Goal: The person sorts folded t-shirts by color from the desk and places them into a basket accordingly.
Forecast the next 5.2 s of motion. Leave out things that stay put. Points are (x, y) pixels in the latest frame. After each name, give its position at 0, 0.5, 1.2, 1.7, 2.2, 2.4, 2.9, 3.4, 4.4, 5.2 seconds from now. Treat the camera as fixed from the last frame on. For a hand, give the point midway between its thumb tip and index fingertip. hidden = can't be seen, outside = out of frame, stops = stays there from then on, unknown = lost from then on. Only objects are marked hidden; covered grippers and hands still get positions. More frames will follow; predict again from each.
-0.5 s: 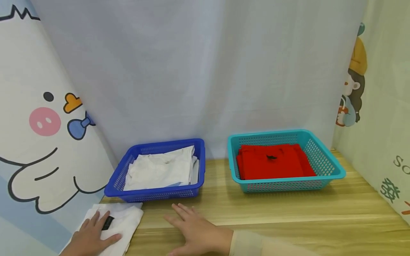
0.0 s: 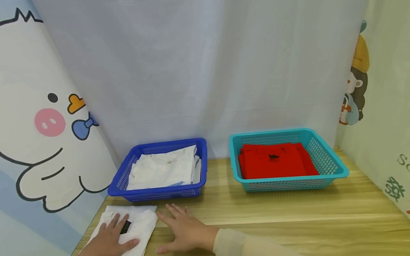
folded white t-shirt with black label: (124, 235) (147, 240) (150, 241) (184, 239) (219, 236) (221, 236) (220, 236) (221, 237) (222, 238) (219, 227)
left hand: (135, 221) (156, 229) (156, 233) (189, 234) (221, 232) (223, 231) (200, 227) (204, 227) (203, 229) (196, 213)

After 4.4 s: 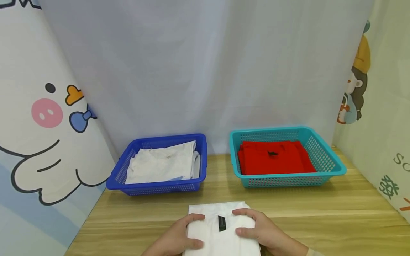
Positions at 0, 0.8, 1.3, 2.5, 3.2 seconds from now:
folded white t-shirt with black label: (222, 233) (220, 221) (207, 200) (164, 157) (163, 160)
left hand: (202, 224) (196, 208) (183, 188) (147, 147) (147, 149)
right hand: (229, 216) (233, 209) (221, 184) (178, 145) (175, 148)

